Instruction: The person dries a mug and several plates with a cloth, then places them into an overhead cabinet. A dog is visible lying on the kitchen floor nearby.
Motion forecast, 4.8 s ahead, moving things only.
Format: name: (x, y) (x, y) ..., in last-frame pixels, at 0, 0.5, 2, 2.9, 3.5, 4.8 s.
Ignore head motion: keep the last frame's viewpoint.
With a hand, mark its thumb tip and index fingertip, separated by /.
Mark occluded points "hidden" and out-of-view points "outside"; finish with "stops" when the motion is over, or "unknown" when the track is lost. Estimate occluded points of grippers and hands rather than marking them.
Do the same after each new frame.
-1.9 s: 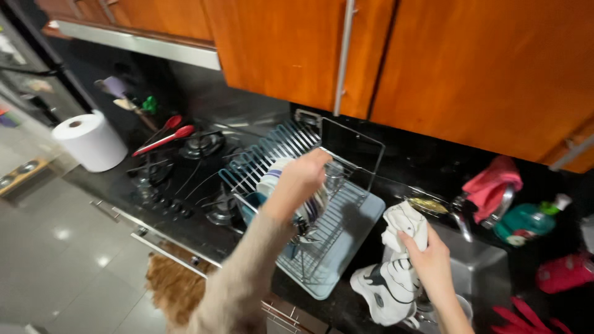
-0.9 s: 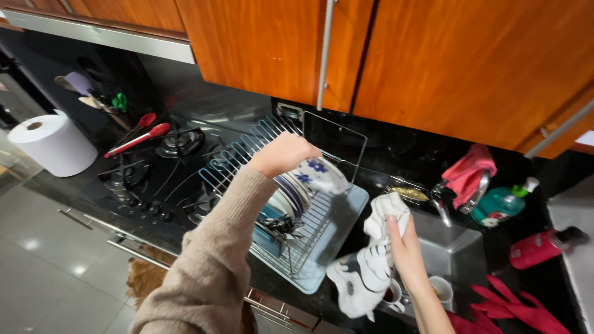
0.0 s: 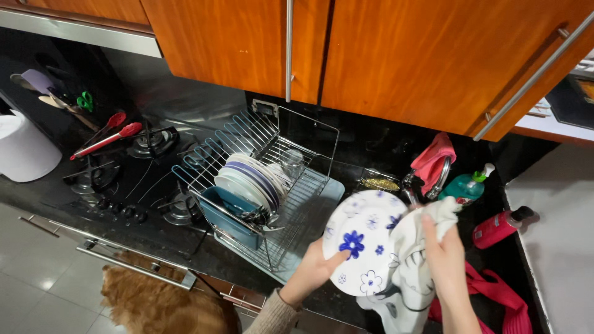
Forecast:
white dish cloth with black cat print: (415, 264) (411, 236) (401, 225) (340, 216) (356, 222) (332, 284)
white plate with blue flowers: (368, 243) (350, 234) (338, 230) (357, 242) (349, 240) (315, 237)
left hand: (352, 252)/(351, 239) (336, 245)/(332, 224) (315, 229)/(321, 221) (325, 233)/(340, 231) (319, 232)/(335, 232) (288, 242)/(300, 224)
right hand: (427, 217)/(424, 212) (440, 210)/(433, 237) (427, 211)/(418, 210) (345, 240)/(336, 220) (347, 233)/(344, 208) (341, 308)/(326, 287)

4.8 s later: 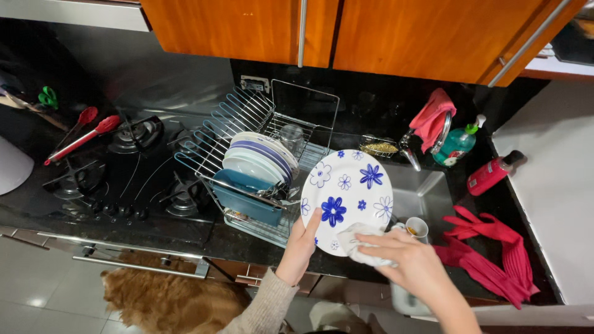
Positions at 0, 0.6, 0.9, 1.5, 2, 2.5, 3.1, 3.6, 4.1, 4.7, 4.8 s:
white dish cloth with black cat print: (364, 245) (342, 249) (368, 276) (328, 244) (362, 268) outside outside outside outside outside outside
white plate with blue flowers: (347, 202) (355, 219) (341, 213) (343, 240) (365, 282) outside outside outside outside outside outside
left hand: (320, 211)/(324, 194) (317, 220)/(335, 209) (308, 218)/(321, 205) (314, 240)/(324, 224) (348, 304)/(342, 275) outside outside outside outside outside outside
right hand: (375, 265)/(359, 249) (344, 267)/(330, 244) (365, 283)/(348, 262) (335, 263)/(320, 236) (368, 303)/(345, 278) outside outside outside outside outside outside

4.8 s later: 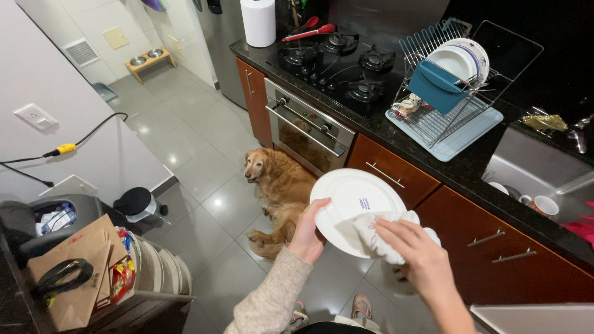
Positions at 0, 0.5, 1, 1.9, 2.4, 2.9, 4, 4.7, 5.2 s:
white dish cloth with black cat print: (388, 234) (364, 218) (361, 229) (363, 215) (396, 228) (398, 242) (494, 275) outside outside
white plate with blue flowers: (358, 212) (370, 228) (362, 222) (370, 231) (375, 230) (367, 219) (463, 219) outside outside
left hand: (329, 200)/(337, 194) (337, 205)/(356, 203) (324, 199)/(350, 198) (341, 206)/(360, 207) (348, 207)/(365, 207) (343, 205)/(356, 205) (432, 201)/(434, 197) outside outside
right hand: (407, 254)/(378, 228) (359, 235)/(353, 197) (371, 248)/(335, 214) (367, 238)/(345, 209) (410, 232)/(390, 198) (402, 243)/(392, 214) (492, 228)/(496, 219) outside outside

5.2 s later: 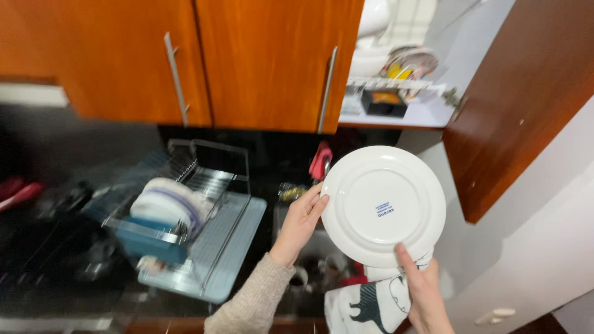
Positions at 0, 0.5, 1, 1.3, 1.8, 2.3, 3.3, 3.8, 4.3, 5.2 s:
white dish cloth with black cat print: (373, 302) (381, 195) (408, 95) (411, 58) (410, 44) (410, 37) (407, 56) (343, 195) (282, 243) (245, 229)
white plate with blue flowers: (382, 206) (418, 109) outside outside outside outside outside hidden hidden hidden
left hand: (328, 198)/(333, 179) (324, 90)/(319, 67) (335, 65)/(339, 60) (337, 63)/(339, 56) (336, 62)/(340, 53) (334, 65)/(337, 56) (329, 72)/(333, 50) (284, 191)/(291, 181) (269, 230)/(266, 224) (160, 184)/(163, 178)
right hand: (399, 245)/(400, 227) (417, 149)/(433, 141) (464, 8)/(482, 3) outside outside outside (417, 11)/outside (340, 173)/(351, 165) (283, 241)/(274, 225) (244, 209)/(243, 185)

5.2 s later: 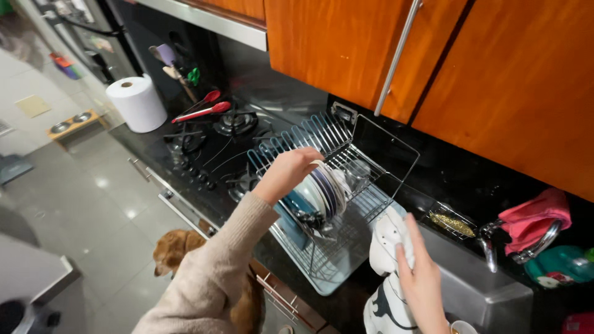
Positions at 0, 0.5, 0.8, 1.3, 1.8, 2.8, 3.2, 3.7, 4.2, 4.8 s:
white dish cloth with black cat print: (388, 274) (356, 245) (352, 247) (348, 243) (351, 238) (345, 242) (344, 239) (350, 233) (360, 224) (395, 200)
white plate with blue flowers: (331, 186) (323, 180) (321, 176) (323, 176) (326, 179) (328, 179) (328, 177) (330, 175) (340, 171) (357, 158)
left hand: (317, 167)/(322, 162) (305, 154)/(308, 157) (303, 156)/(302, 162) (306, 156)/(302, 162) (298, 156)/(311, 154) (305, 156)/(314, 153) (310, 155)/(316, 153) (316, 155)/(316, 153) (323, 147)/(328, 145) (333, 149)/(342, 142)
right hand: (398, 249)/(410, 215) (349, 208)/(350, 204) (348, 212)/(350, 206) (349, 211)/(350, 207) (354, 216)/(353, 210) (353, 217)/(353, 212) (353, 216)/(353, 209) (357, 212)/(358, 208) (370, 202)/(375, 199) (411, 182)/(415, 192)

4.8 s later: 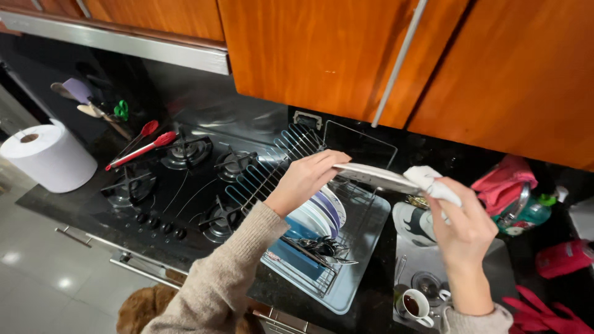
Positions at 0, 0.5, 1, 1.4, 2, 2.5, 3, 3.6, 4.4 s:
white dish cloth with black cat print: (418, 209) (477, 222) (449, 328) outside outside (519, 327) (509, 296) (491, 302) (471, 283)
white plate with blue flowers: (376, 177) (411, 184) (440, 251) (473, 287) (492, 301) (487, 305) (477, 306) (479, 296) (466, 289)
left hand: (340, 171)/(349, 162) (378, 170)/(372, 161) (400, 234)/(400, 217) (428, 271)/(419, 247) (461, 304)/(450, 273) (444, 286)/(438, 260) (442, 288)/(438, 266) (435, 276)/(441, 258) (425, 268)/(423, 250)
right hand: (429, 187)/(436, 197) (507, 201)/(572, 186) (487, 257)/(492, 250) (528, 291)/(532, 281) (543, 296)/(545, 289) (447, 329)/(437, 285) (467, 296)/(466, 254) (435, 301)/(439, 259) (452, 291)/(438, 261)

